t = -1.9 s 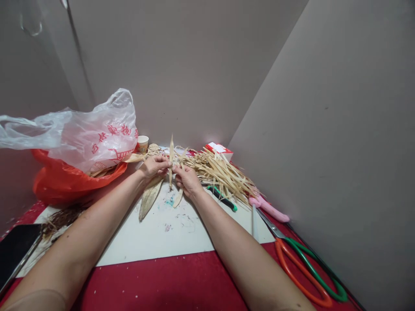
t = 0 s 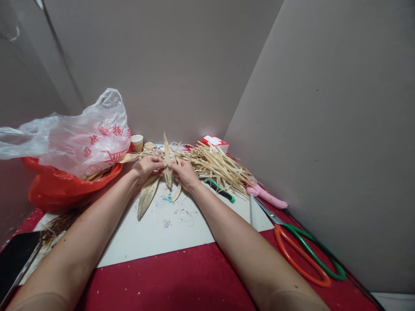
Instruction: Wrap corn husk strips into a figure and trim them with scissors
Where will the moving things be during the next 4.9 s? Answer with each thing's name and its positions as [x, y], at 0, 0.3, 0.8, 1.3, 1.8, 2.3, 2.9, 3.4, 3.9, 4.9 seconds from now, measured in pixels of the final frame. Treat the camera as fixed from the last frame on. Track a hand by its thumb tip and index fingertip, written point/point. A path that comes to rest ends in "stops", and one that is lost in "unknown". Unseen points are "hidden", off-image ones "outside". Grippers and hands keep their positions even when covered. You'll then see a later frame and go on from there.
narrow corn husk piece: [167, 163] [167, 164] [167, 169] [197, 159] [187, 153] [221, 134] hidden hidden hidden hidden
broad corn husk leaf: [147, 196] [147, 196] [147, 196] [147, 196] [147, 196] [147, 196] [148, 196] [161, 180] [155, 176] [160, 174]
left hand: [170, 166]/[165, 166] [170, 167]/[165, 168] [162, 156]/[158, 156] [143, 148]/[143, 148] [170, 159]/[168, 159] [160, 171]/[159, 167] [156, 167]/[156, 159] [156, 154]/[153, 159] [156, 160]/[152, 161] [157, 156]/[154, 157]
right hand: [167, 166]/[173, 167] [167, 165]/[174, 167] [174, 165]/[176, 166] [196, 145]/[200, 150] [180, 148]/[185, 156] [222, 147]/[225, 147] [149, 183]/[154, 186] [163, 166]/[166, 166] [165, 158]/[168, 159] [164, 162]/[162, 162]

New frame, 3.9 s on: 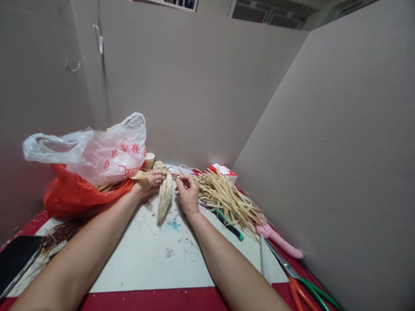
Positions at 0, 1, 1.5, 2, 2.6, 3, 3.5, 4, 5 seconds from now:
broad corn husk leaf: [165, 196] [170, 195] [174, 197] [172, 183] [168, 187] [165, 191] [159, 192] [150, 181] [151, 186]
left hand: [168, 179]/[163, 179] [170, 176]/[167, 177] [176, 184]/[171, 180] [172, 177]/[165, 175] [175, 183]/[174, 178] [175, 183]/[174, 178] [173, 177]/[167, 176] [158, 167]/[153, 167] [162, 171]/[158, 168]
right hand: [177, 179]/[179, 180] [176, 183]/[174, 182] [175, 179]/[177, 182] [178, 177]/[180, 181] [181, 177]/[179, 175] [176, 178]/[178, 182] [179, 176]/[180, 181] [185, 174]/[187, 179] [176, 180]/[172, 188]

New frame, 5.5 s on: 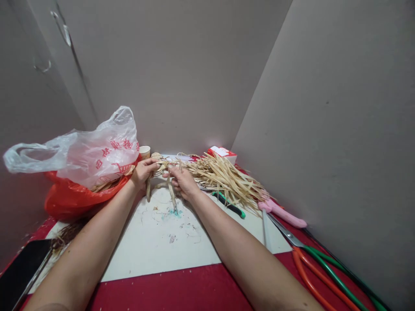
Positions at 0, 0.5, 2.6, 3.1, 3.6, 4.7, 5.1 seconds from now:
broad corn husk leaf: [151, 179] [140, 183] hidden [156, 196] [160, 192] [167, 191] [165, 179]
pile of corn husk strips: [226, 178] [226, 178] [226, 178] [207, 172] [203, 169] [217, 173] [217, 173]
left hand: [161, 167]/[158, 164] [151, 168]/[149, 168] [161, 190]/[162, 183] [168, 176]/[161, 179] [172, 176]/[167, 178] [168, 180]/[164, 179] [164, 173]/[162, 174]
right hand: [168, 165]/[169, 171] [173, 164]/[175, 177] [224, 155]/[229, 153] [226, 188]/[215, 166] [218, 173]/[211, 164] [166, 177]/[172, 177] [172, 172]/[175, 172]

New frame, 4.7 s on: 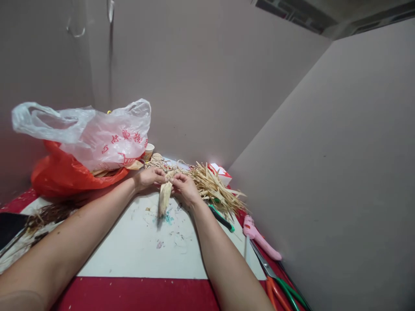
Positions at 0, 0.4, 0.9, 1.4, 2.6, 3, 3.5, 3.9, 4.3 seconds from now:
broad corn husk leaf: [165, 194] [166, 180] [163, 186] [170, 189] [187, 189] [181, 199] [182, 206] [152, 197] [156, 189]
left hand: [169, 182]/[165, 181] [166, 174]/[164, 175] [169, 174]/[163, 175] [167, 173]/[164, 172] [172, 173]/[171, 175] [173, 179]/[173, 180] [170, 177]/[161, 187] [177, 169]/[166, 180] [171, 157]/[161, 170]
right hand: [169, 179]/[173, 180] [175, 175]/[177, 177] [173, 178]/[174, 178] [173, 185]/[173, 182] [180, 180]/[183, 184] [170, 181]/[169, 184] [163, 189]/[167, 191] [170, 176]/[174, 186] [179, 168]/[176, 177]

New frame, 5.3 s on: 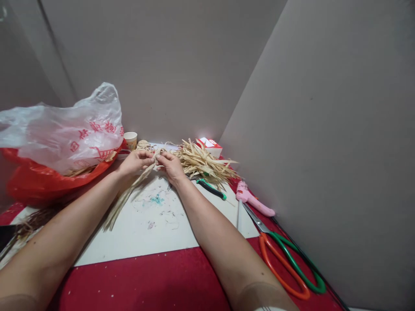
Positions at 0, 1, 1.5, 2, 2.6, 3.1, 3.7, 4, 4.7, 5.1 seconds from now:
broad corn husk leaf: [132, 190] [123, 192] [135, 186] [137, 184] [132, 189] [129, 191] [129, 191] [130, 192] [128, 189] [120, 179]
scissors with orange and green handles: [276, 244] [276, 244] [276, 244] [276, 244] [276, 244] [276, 244] [269, 236] [274, 250] [279, 254] [203, 199]
right hand: [155, 155]/[158, 158] [153, 159]/[157, 155] [158, 151]/[158, 155] [157, 149]/[159, 152] [159, 151]/[158, 158] [225, 187]/[227, 198] [287, 267]/[283, 252] [290, 280]/[292, 268] [267, 277]/[249, 255] [190, 210]/[197, 205]

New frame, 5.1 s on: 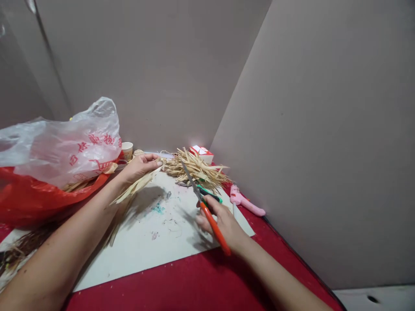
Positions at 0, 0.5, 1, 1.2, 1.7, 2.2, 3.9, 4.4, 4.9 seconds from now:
broad corn husk leaf: [133, 190] [158, 195] [159, 199] [159, 199] [153, 199] [136, 198] [133, 213] stops
scissors with orange and green handles: [204, 206] [203, 209] [204, 213] [205, 213] [201, 212] [196, 216] hidden hidden [238, 214]
left hand: [165, 164]/[160, 164] [186, 178]/[176, 173] [188, 182]/[179, 177] [187, 183]/[180, 179] [182, 188]/[178, 185] [161, 191]/[160, 189] [155, 148]/[147, 144] [142, 152]/[147, 142] [112, 194]/[106, 197]
right hand: [195, 217]/[200, 212] [194, 220]/[203, 211] [196, 219]/[211, 219] [197, 216]/[213, 220] [192, 216]/[203, 216] [191, 218]/[202, 219] unknown

